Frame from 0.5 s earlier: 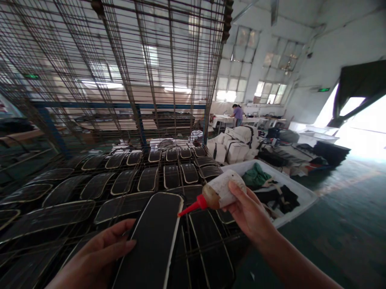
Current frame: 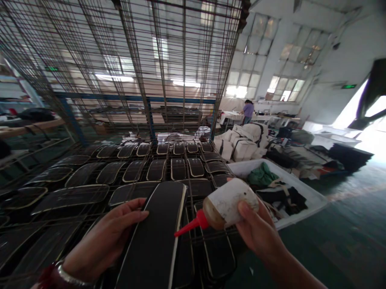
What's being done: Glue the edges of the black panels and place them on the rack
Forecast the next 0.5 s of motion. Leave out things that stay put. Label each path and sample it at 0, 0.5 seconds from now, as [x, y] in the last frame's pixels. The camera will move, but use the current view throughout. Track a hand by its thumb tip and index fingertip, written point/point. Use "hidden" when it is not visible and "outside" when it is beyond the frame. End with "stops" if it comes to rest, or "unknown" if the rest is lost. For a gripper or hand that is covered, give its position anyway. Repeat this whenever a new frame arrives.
black panel with pale edging: [156, 238] [148, 238]
glue bottle with red nozzle: [226, 206] [228, 228]
left hand: [154, 218]/[154, 202] [143, 210]/[145, 200]
right hand: [239, 201]/[234, 185] [245, 233]/[233, 193]

